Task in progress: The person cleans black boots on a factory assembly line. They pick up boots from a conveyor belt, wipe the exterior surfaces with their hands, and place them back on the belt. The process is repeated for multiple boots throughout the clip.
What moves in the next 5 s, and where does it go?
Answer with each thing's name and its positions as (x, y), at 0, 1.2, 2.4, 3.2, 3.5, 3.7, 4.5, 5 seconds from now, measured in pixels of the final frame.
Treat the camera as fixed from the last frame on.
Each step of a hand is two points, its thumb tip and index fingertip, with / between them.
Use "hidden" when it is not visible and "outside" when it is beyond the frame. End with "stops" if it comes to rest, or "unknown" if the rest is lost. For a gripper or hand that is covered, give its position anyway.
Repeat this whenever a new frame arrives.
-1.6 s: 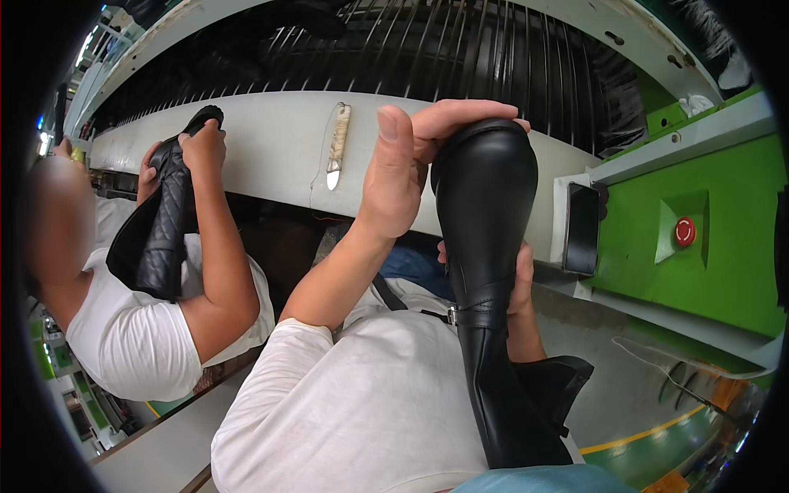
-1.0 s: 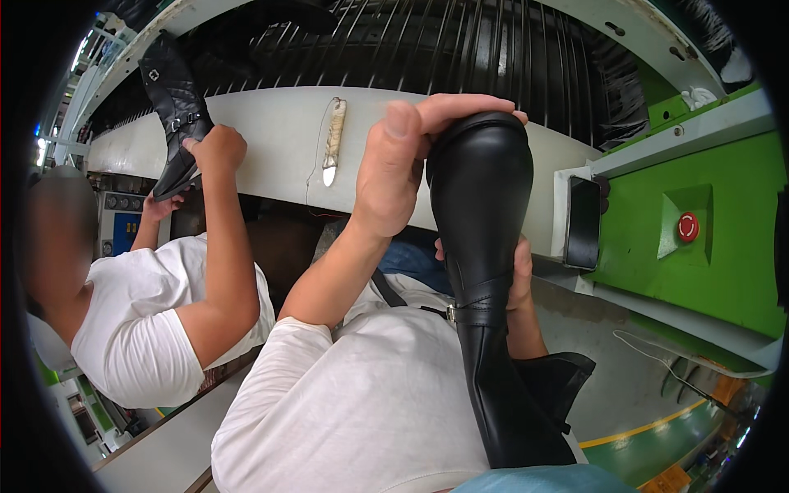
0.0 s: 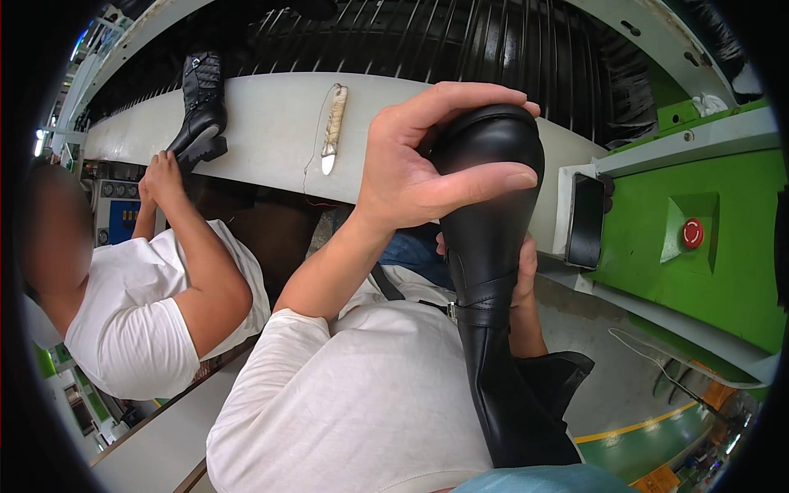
black buckled boot with sole: (489, 286) (490, 296) (493, 309) (494, 302) (498, 302) (501, 303) (539, 274) (490, 175)
left hand: (519, 177)/(519, 94) (517, 195)/(520, 108) (525, 229)/(523, 132) (453, 215)/(428, 128) (418, 268)/(427, 177) (417, 271)/(426, 196) (423, 249)/(428, 183) (411, 266)/(413, 220)
right hand: (535, 242)/(460, 216) (536, 238)/(458, 222) (537, 267)/(471, 210) (509, 244)/(526, 228) (530, 245)/(535, 235) (527, 247)/(530, 233) (542, 231)/(534, 194) (543, 179)/(539, 201)

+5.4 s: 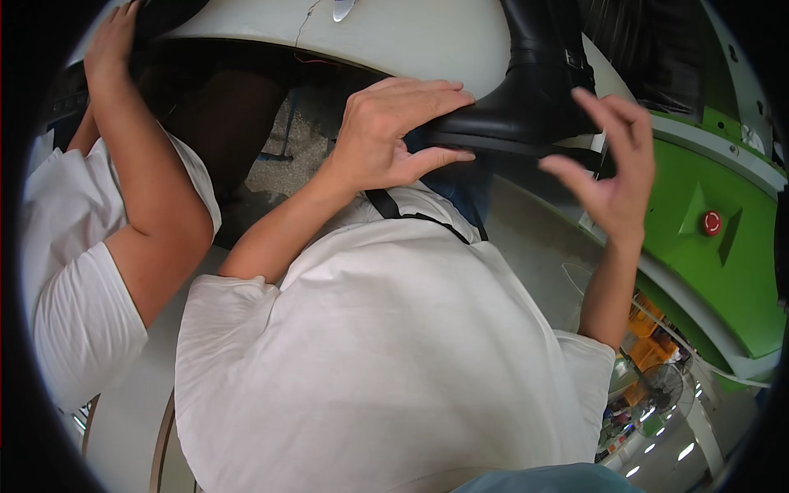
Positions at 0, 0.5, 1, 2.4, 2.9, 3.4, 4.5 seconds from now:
black buckled boot with sole: (536, 80) (544, 76) (552, 66) (670, 235) (700, 59) outside (684, 35)
left hand: (457, 153)/(468, 96) (495, 160)/(513, 100) (503, 155)/(515, 107) outside unknown
right hand: (550, 144)/(574, 102) (518, 156)/(538, 140) (529, 153)/(555, 105) (595, 230)/(678, 213) (691, 154)/(737, 108) (755, 184)/(745, 125) (718, 111)/(704, 75)

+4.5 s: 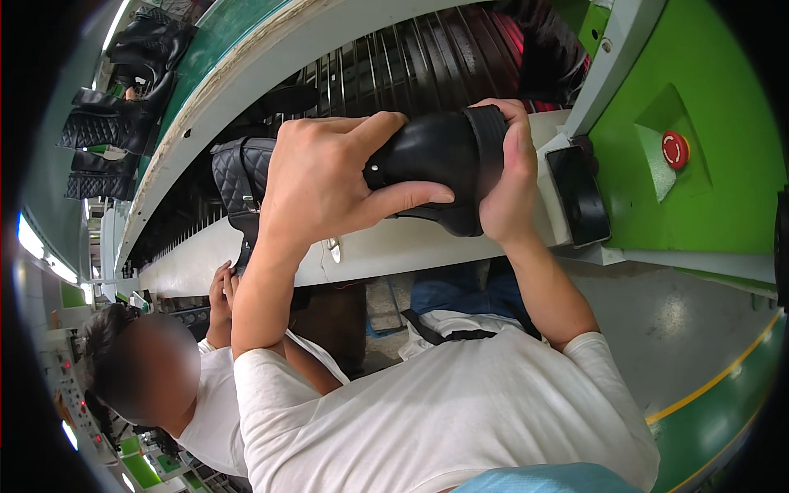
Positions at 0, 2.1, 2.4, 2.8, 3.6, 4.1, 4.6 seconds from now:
black buckled boot with sole: (401, 160) (431, 214) (429, 217) (434, 218) (471, 225) (414, 205) (420, 197)
left hand: (425, 198)/(390, 123) (440, 263)/(415, 225) (443, 260)/(417, 223) (434, 262)/(412, 225) (482, 252)/(473, 199) (511, 246)/(489, 210) (512, 257)/(499, 208)
right hand: (498, 125)/(473, 114) (466, 253)/(457, 249) (464, 245)/(459, 233) (488, 243)/(475, 216) (506, 241)/(502, 214) (529, 240)/(527, 225) (535, 252)/(526, 206)

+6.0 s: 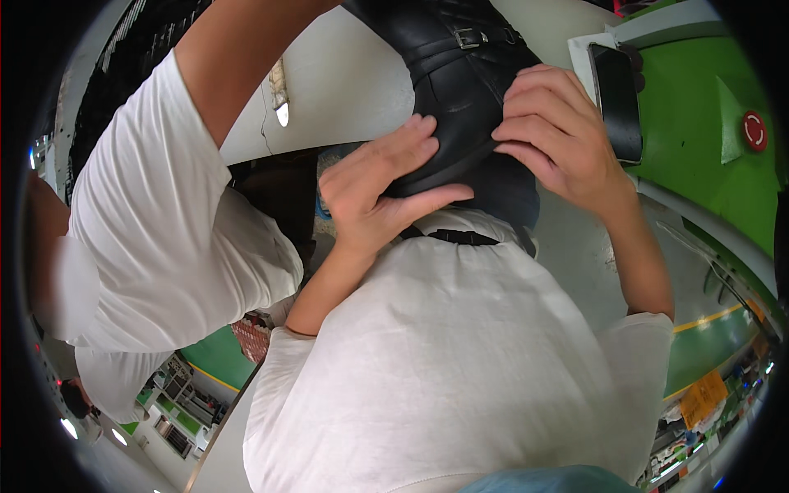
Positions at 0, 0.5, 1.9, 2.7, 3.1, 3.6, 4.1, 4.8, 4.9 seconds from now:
black buckled boot with sole: (459, 74) (467, 81) (584, 171) outside hidden hidden hidden hidden hidden
left hand: (460, 191)/(427, 143) (444, 215)/(415, 160) (415, 287)/(396, 171) (388, 78)/(379, 37) (430, 100)/(420, 80) (418, 107)/(410, 94) (433, 109)/(426, 100) unknown
right hand: (504, 151)/(506, 134) (500, 170)/(486, 98) (628, 206)/(633, 160) (617, 86)/outside unknown

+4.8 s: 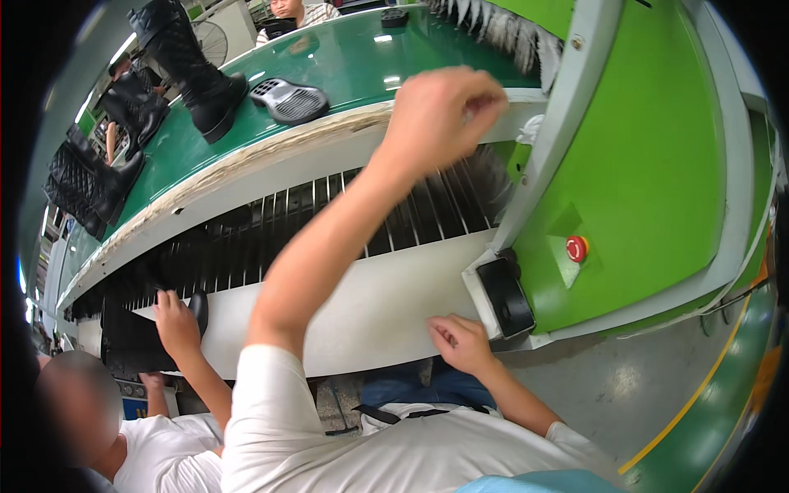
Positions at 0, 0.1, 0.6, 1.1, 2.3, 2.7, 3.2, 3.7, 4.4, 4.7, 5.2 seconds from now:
black buckled boot upper: hidden hidden hidden hidden hidden hidden hidden (419, 200) (400, 307) (396, 307) (410, 338)
black rubber sole: hidden hidden hidden (486, 37) (385, 301) (388, 296) (398, 297) (383, 298) (353, 320) stops
left hand: (493, 108)/(494, 100) (517, 82)/(513, 76) (537, 67)/(530, 60) (465, 38)/(462, 28) (375, 237)/(368, 233) (376, 235)/(372, 232) (383, 233)/(380, 229) (382, 240)/(363, 221) (384, 279)/(368, 225) (398, 287)/(385, 224) (395, 304)/(422, 256)
right hand: (430, 329)/(429, 319) (428, 331)/(427, 324) (432, 327)/(433, 322) (434, 320)/(434, 315) (484, 196)/(506, 195) (490, 180)/(516, 169) (502, 186)/(521, 176) (412, 168)/(415, 175) (406, 209)/(398, 236) (464, 226)/(449, 274) (408, 299)/(416, 311)

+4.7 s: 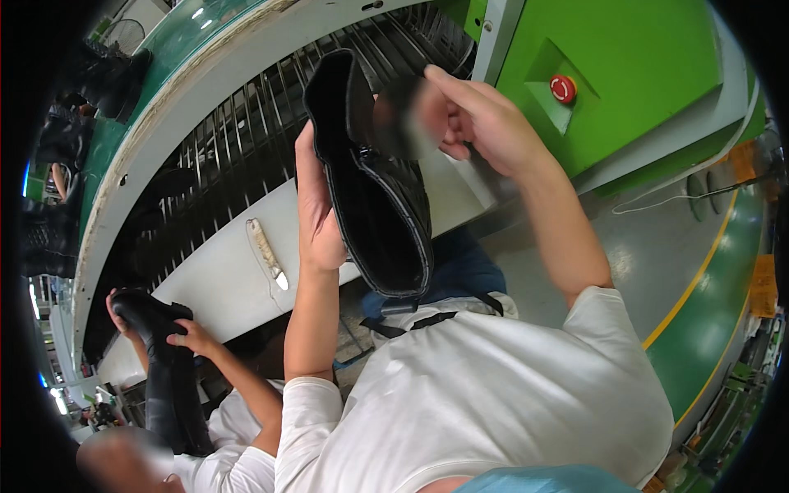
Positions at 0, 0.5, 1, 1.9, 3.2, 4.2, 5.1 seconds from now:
black buckled boot upper: (370, 185) (390, 204) (420, 195) (431, 191) (521, 179) (432, 265) (426, 265)
black rubber sole: (323, 218) (323, 218) (323, 218) (323, 218) (345, 200) (322, 160) (325, 165)
left hand: (363, 154)/(337, 97) (358, 157)/(383, 91) (404, 134)/(408, 114) (577, 281)/(561, 208) (318, 149)/(305, 147) (365, 183)/(324, 128) (360, 187)/(326, 143)
right hand: (432, 70)/(426, 132) (374, 146)/(392, 171) (433, 126)/(439, 151) (420, 170)/(409, 153) (455, 134)/(415, 183) (452, 199)/(392, 231) (442, 207)/(393, 233)

